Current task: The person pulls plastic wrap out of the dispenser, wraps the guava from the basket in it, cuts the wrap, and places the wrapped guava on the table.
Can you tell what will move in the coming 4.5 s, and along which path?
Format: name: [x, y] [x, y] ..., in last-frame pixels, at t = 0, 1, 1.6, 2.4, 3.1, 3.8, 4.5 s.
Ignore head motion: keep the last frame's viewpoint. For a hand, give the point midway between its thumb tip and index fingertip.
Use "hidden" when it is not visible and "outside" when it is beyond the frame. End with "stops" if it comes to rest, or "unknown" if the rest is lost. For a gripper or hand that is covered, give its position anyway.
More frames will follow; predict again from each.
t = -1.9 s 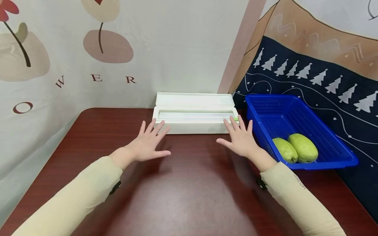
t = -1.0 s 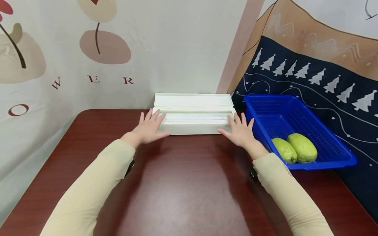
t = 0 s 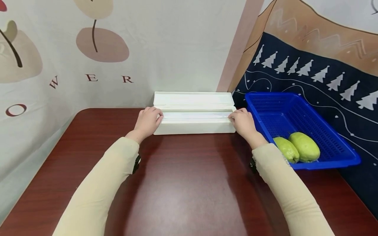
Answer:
clear plastic wrap sheet: [195, 118] [198, 114] [197, 114] [196, 109] [196, 106] [197, 102] [198, 94]
left hand: [156, 117] [159, 113] [156, 110] [151, 101] [147, 93] [143, 84] [141, 68]
right hand: [226, 118] [223, 111] [226, 108] [229, 101] [236, 92] [243, 82] [249, 68]

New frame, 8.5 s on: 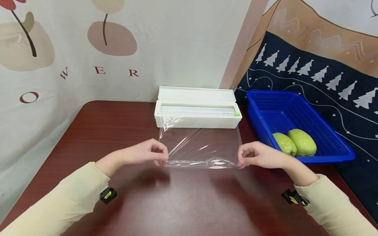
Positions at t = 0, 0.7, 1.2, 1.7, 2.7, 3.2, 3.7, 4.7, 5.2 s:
clear plastic wrap sheet: [201, 144] [199, 150] [199, 154] stops
green guava: [284, 144] [284, 144] [284, 144] [284, 144] [284, 144] [284, 144] [284, 144] [284, 141] [285, 130]
left hand: [161, 162] [163, 179] [161, 186] [161, 189] unknown
right hand: [236, 164] [234, 182] [232, 185] [233, 183] [228, 173] [240, 161] [277, 130] [279, 136] [285, 124]

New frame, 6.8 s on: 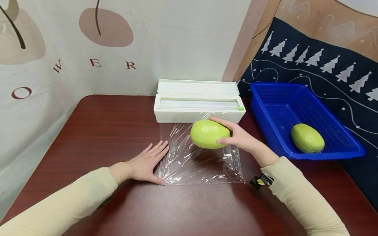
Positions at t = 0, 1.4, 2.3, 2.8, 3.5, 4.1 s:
green guava: [210, 134] [199, 151] stops
right hand: [208, 130] [198, 148] [221, 141] [233, 177] [236, 181] [238, 180]

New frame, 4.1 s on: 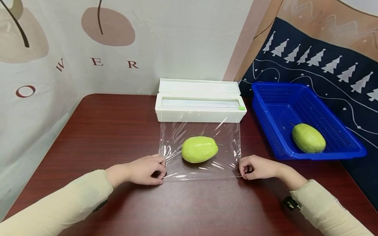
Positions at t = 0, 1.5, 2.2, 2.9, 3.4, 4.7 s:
clear plastic wrap sheet: [200, 149] [200, 144] [201, 140] [200, 133] [201, 132] [197, 130]
green guava: [200, 149] [200, 149] [201, 142] [199, 132] stops
left hand: [154, 182] [158, 168] [164, 159] [165, 142] [167, 125] [169, 120]
right hand: [239, 179] [242, 159] [240, 149] [241, 136] [238, 122] [202, 130]

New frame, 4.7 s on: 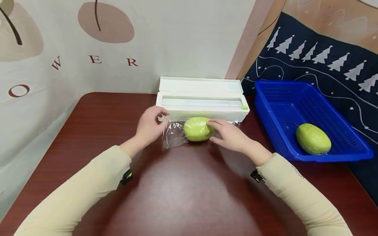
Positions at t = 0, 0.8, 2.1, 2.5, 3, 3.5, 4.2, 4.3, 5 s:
clear plastic wrap sheet: [198, 130] [199, 128] [199, 123] [199, 121] [199, 116] [199, 116] [197, 124] [198, 125] [198, 129]
green guava: [199, 129] [199, 127] [199, 123] [198, 121] [199, 115] [199, 114] [197, 124] [198, 124] [198, 128]
left hand: [169, 120] [189, 129] [185, 118] [184, 120] [183, 114] [184, 114] [182, 125] stops
right hand: [204, 131] [203, 129] [203, 124] [204, 121] [205, 113] [205, 117] [202, 125] [202, 126] [205, 128]

